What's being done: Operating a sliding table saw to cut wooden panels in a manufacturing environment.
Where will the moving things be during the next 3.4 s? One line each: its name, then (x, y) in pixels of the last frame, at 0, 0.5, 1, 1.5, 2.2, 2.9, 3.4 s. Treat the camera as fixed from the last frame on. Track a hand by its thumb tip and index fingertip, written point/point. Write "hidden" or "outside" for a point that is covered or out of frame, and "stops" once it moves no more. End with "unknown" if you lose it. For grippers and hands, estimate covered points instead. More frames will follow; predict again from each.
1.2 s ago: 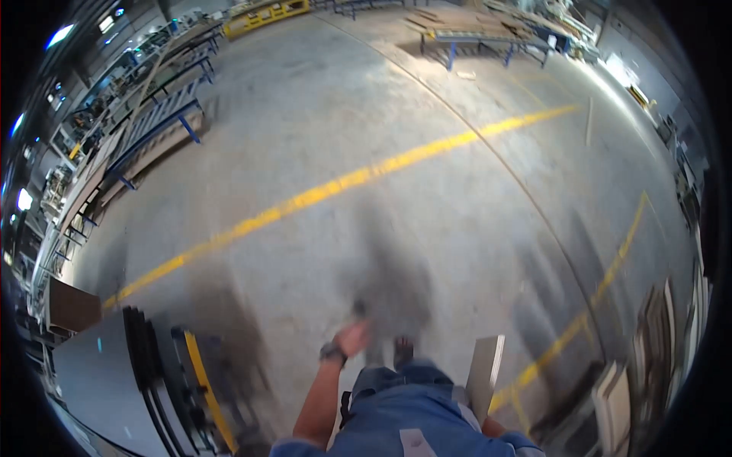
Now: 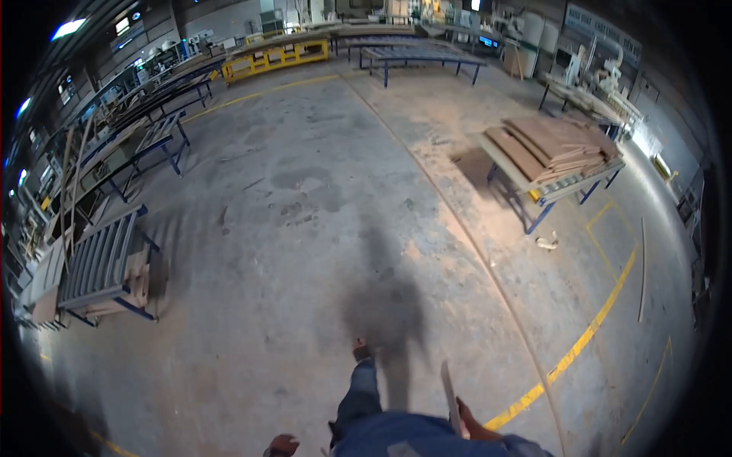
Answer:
light wooden board: (451, 398) (410, 258) (381, 176) (356, 115) (339, 84) (333, 63) (334, 50)
left hand: (305, 441)/(298, 435) (345, 157)/(346, 153) (282, 187)/(276, 192) (314, 90)/(315, 91) (309, 58)/(309, 57) (297, 61)/(296, 62) (320, 41)/(321, 43)
right hand: (457, 399)/(445, 406) (414, 256)/(404, 267) (378, 177)/(373, 185) (354, 117)/(350, 120) (338, 84)/(334, 87) (331, 64)/(328, 66) (335, 49)/(331, 51)

